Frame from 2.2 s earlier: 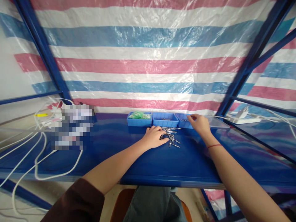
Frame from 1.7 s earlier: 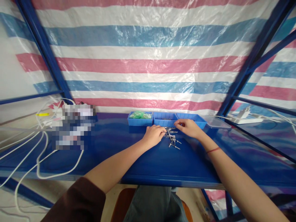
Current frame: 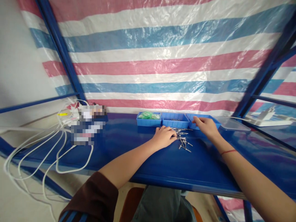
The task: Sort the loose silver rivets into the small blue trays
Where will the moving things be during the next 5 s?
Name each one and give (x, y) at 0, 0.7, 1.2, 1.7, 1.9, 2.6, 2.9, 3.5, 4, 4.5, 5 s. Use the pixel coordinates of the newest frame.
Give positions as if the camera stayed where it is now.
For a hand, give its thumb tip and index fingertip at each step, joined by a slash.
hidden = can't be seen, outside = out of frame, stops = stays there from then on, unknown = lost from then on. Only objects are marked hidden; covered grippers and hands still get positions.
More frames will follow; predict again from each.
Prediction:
silver rivet: hidden (175, 125) (176, 126) (192, 118) (199, 120) hidden hidden hidden hidden hidden hidden
silver rivet: hidden hidden hidden hidden hidden hidden (177, 132) (176, 125) (176, 124) (176, 125) (201, 116)
left hand: (177, 138)/(176, 138) (172, 125)/(175, 126) (177, 130)/(177, 129) (178, 136)/(178, 129) (180, 141)/(177, 137) (175, 137)/(174, 138) (176, 132)/(175, 132) (176, 126)/(174, 124) (176, 128)/(178, 127) (176, 126)/(174, 125) (178, 141)/(174, 131)
right hand: (193, 117)/(192, 123) (177, 127)/(176, 128) (177, 127)/(177, 127) (192, 117)/(193, 121) (200, 118)/(202, 122) (180, 130)/(179, 133) (177, 135)/(177, 136) (177, 126)/(174, 126) (177, 125)/(176, 125) (178, 124)/(176, 125) (200, 116)/(200, 118)

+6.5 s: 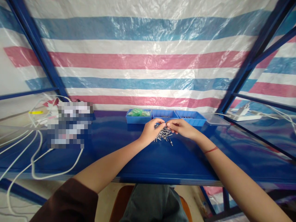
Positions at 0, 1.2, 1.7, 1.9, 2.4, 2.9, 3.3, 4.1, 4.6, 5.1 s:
silver rivet: hidden hidden hidden hidden (161, 128) (161, 124) (161, 122) (185, 110) hidden hidden
left hand: (164, 124)/(165, 123) (166, 132)/(165, 129) (166, 133)/(165, 130) (165, 133)/(165, 129) (156, 126)/(160, 125) (162, 128)/(163, 126) (162, 124)/(163, 124) (157, 126)/(160, 127) (158, 128)/(159, 130) (159, 122)/(158, 118)

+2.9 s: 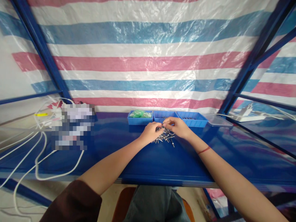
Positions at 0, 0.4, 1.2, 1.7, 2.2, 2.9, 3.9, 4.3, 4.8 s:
silver rivet: (163, 125) (163, 123) (187, 111) hidden hidden hidden hidden hidden hidden
left hand: (163, 129)/(164, 127) (164, 126)/(164, 125) (159, 128)/(162, 128) (160, 129)/(160, 131) (160, 123)/(159, 119) (164, 125)/(165, 124) (166, 145)/(165, 127) (168, 134)/(169, 122) (163, 141)/(167, 123)
right hand: (164, 125)/(163, 125) (163, 122)/(163, 122) (188, 110)/(186, 116) (171, 124)/(169, 126) (162, 125)/(160, 125) (165, 122)/(165, 122) (176, 125)/(176, 125) (165, 138)/(163, 133) (165, 133)/(164, 133)

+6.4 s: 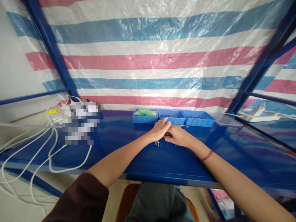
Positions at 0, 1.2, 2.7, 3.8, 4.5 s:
pile of silver rivets: (166, 136) (168, 134) (168, 132) (172, 134) (170, 135)
left hand: (170, 122)/(169, 117) (170, 123)/(171, 125) (163, 140)/(160, 137) (165, 130)/(169, 126) (164, 130)/(168, 125)
right hand: (165, 136)/(160, 135) (170, 117)/(169, 118) (173, 136)/(173, 134) (174, 131)/(171, 132) (171, 131)/(167, 131)

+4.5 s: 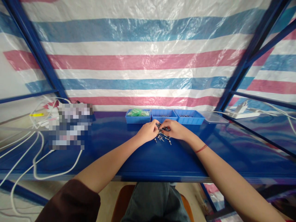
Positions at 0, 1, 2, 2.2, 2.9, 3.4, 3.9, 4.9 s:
silver rivet: (160, 128) (160, 122) (168, 113) (183, 112) hidden hidden hidden hidden
silver rivet: hidden hidden hidden hidden (160, 123) (160, 122) (178, 112) hidden
left hand: (157, 129)/(160, 124) (162, 124)/(160, 129) (159, 124)/(159, 122) (156, 129)/(155, 129) (160, 126)/(160, 127) (162, 126)/(161, 127) (160, 133)/(159, 130) (159, 118)/(159, 116)
right hand: (164, 131)/(159, 131) (161, 121)/(161, 121) (172, 114)/(171, 118) (184, 111)/(184, 116) (162, 125)/(160, 125) (162, 122)/(161, 122) (179, 113)/(178, 114) (159, 124)/(159, 123)

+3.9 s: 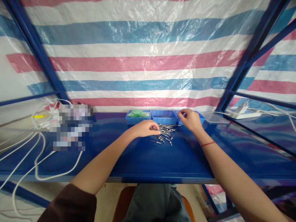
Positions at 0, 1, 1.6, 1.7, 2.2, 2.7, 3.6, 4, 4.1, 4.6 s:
silver rivet: hidden (159, 119) (162, 121) (162, 121) (164, 116) (174, 113) hidden hidden hidden hidden
silver rivet: hidden hidden hidden hidden hidden hidden (162, 122) (162, 121) (161, 121) (186, 112)
left hand: (161, 134)/(159, 130) (159, 119)/(160, 117) (164, 123)/(164, 124) (164, 124)/(165, 125) (160, 122)/(159, 119) (157, 128)/(159, 127) (161, 123)/(163, 125) (160, 123)/(160, 122) (160, 122)/(160, 121) (167, 143)/(169, 131)
right hand: (179, 113)/(178, 115) (159, 125)/(159, 124) (163, 120)/(163, 120) (162, 120)/(163, 120) (169, 115)/(168, 118) (175, 115)/(175, 116) (164, 121)/(163, 122) (164, 122)/(162, 122) (163, 122)/(162, 124) (186, 112)/(185, 116)

